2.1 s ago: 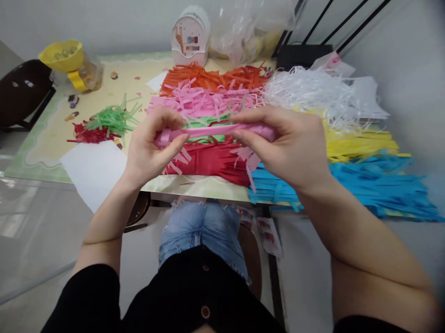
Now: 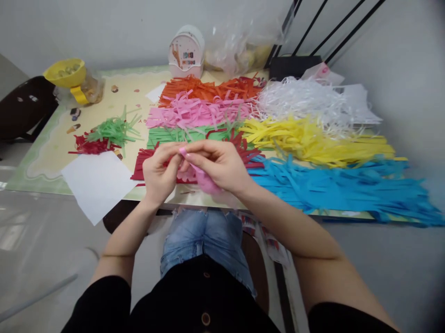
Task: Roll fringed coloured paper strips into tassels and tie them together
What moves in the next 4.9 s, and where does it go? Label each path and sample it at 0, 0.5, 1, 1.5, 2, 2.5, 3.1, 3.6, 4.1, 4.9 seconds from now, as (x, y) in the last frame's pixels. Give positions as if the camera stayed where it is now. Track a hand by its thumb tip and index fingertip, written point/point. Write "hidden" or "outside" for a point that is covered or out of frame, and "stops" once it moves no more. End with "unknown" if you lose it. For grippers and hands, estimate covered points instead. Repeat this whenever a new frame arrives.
pink fringed paper tassel: (198, 174) (127, 144) (171, 124) (172, 129) (173, 132) (188, 140) (194, 159) (189, 169) (188, 170) (192, 172)
left hand: (184, 151)/(187, 150) (88, 122)/(101, 128) (164, 96)/(170, 102) (162, 104)/(168, 110) (169, 102)/(174, 110) (200, 107)/(202, 117) (219, 130)/(210, 133) (219, 136)/(207, 140) (211, 139)/(203, 141) (209, 144)/(198, 147)
right hand: (183, 156)/(181, 153) (201, 114)/(198, 117) (222, 78)/(217, 79) (208, 82)/(211, 80) (209, 81)/(208, 78) (206, 121)/(213, 116) (210, 136)/(215, 131) (207, 142)/(212, 138) (204, 142)/(207, 139) (203, 146)/(204, 142)

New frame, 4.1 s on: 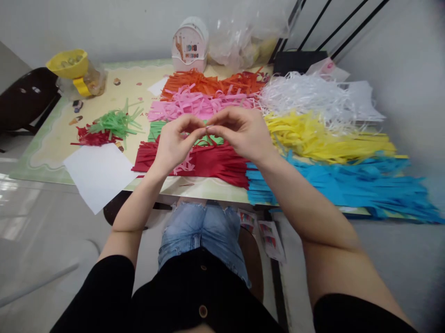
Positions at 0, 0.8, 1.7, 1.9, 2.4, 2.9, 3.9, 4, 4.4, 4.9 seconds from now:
pink fringed paper tassel: (186, 159) (191, 160) (196, 156) (192, 158) (187, 161) (174, 178) (93, 126) stops
left hand: (210, 129)/(202, 132) (208, 132)/(197, 137) (206, 132)/(192, 131) (202, 133)/(197, 136) (196, 137)/(190, 141) (174, 161)/(173, 166) (194, 117)/(199, 114) (185, 114)/(186, 114) (170, 109)/(171, 109) (190, 118)/(194, 118)
right hand: (203, 131)/(207, 129) (201, 133)/(203, 132) (201, 126)/(202, 132) (200, 126)/(199, 129) (192, 133)/(191, 130) (178, 132)/(180, 139) (206, 119)/(208, 116) (206, 119)/(208, 117) (209, 115)/(207, 117) (211, 121)/(207, 119)

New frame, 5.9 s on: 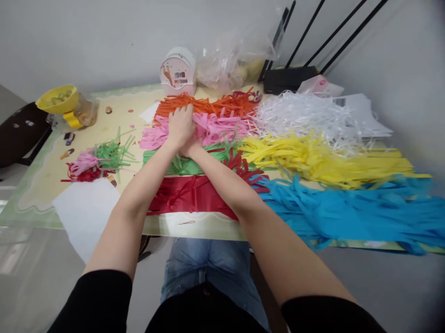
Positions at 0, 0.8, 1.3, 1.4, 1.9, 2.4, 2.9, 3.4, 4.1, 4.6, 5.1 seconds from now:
pink fringed paper tassel: (193, 122) (185, 11) (194, 153) (194, 154) (205, 177) (212, 215) (213, 199) (212, 186) (209, 186) (209, 195) (217, 190)
left hand: (188, 118)/(192, 112) outside (175, 151)/(179, 151) (171, 162)/(171, 163) (155, 171)/(168, 155) (150, 257)/(173, 183) (191, 199)/(176, 185) (190, 191)/(169, 187) (170, 180)/(173, 173) (173, 210)/(173, 206) (192, 203)/(201, 187)
right hand: (173, 142)/(176, 136) (178, 149)/(179, 142) (203, 153)/(198, 142) (213, 153)/(208, 152) (261, 175)/(242, 171) (264, 224)/(238, 192) (253, 221)/(245, 180) (232, 191)/(248, 180) (243, 197)/(241, 177) (263, 189)/(248, 206) (248, 188)/(227, 182)

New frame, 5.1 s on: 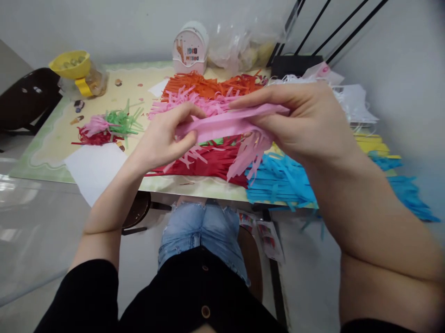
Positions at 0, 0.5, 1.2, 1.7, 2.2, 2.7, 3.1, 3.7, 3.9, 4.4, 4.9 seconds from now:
pink fringed paper tassel: (219, 125) (217, 125) (212, 128) (208, 124) (208, 125) (206, 129) (213, 143) (211, 126) (210, 127) (210, 142) (209, 155)
left hand: (197, 140)/(206, 125) (186, 120)/(184, 126) (183, 136)/(185, 143) (196, 134)/(184, 125) (186, 127)/(183, 128) (179, 134)/(180, 141) (212, 146)/(199, 148) (202, 131)/(201, 127) (195, 130)/(197, 131) (202, 145)/(202, 144) (203, 153)/(199, 149)
right hand: (244, 120)/(229, 112) (248, 129)/(243, 118) (249, 121)/(237, 132) (227, 130)/(228, 116) (230, 125)/(229, 121) (233, 131)/(227, 136) (228, 146)/(222, 153) (225, 128)/(221, 123) (225, 127)/(221, 128) (232, 143)/(216, 151) (204, 158)/(204, 162)

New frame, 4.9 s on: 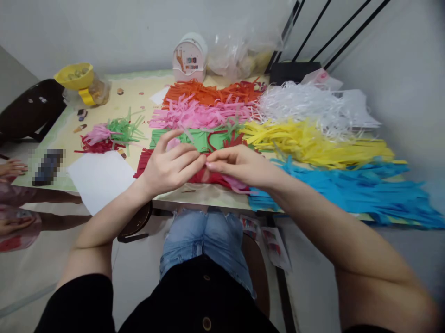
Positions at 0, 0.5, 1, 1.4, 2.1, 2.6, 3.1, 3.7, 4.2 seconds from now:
pink fringed paper tassel: (210, 165) (198, 157) (151, 130) (154, 142) (169, 150) (180, 168) (186, 190) (179, 191) (172, 191)
left hand: (204, 162)/(200, 158) (179, 122)/(181, 117) (130, 85)/(131, 92) (141, 101)/(141, 114) (160, 108)/(161, 111) (176, 144)/(178, 145) (183, 162)/(181, 161) (176, 174)/(177, 169) (147, 179)/(154, 183)
right hand: (205, 169)/(205, 171) (180, 117)/(179, 125) (199, 72)/(195, 78) (211, 82)/(213, 84) (165, 114)/(166, 112) (171, 143)/(178, 143) (179, 162)/(184, 159) (169, 178)/(177, 171) (139, 174)/(151, 169)

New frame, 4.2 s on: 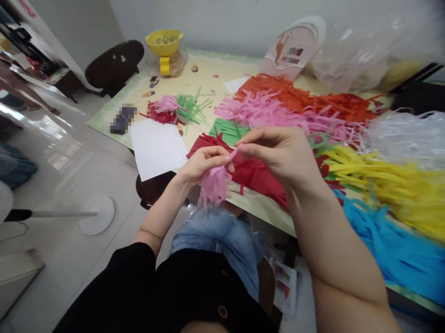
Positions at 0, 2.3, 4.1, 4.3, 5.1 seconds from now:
pink fringed paper tassel: (217, 179) (183, 101) stops
black smartphone: (123, 119) (125, 125) (125, 109) (167, 118) (238, 133)
left hand: (235, 158)/(224, 165) (117, 126)/(113, 124) (137, 129)/(104, 108) (173, 140)/(138, 110) (240, 161)/(213, 122)

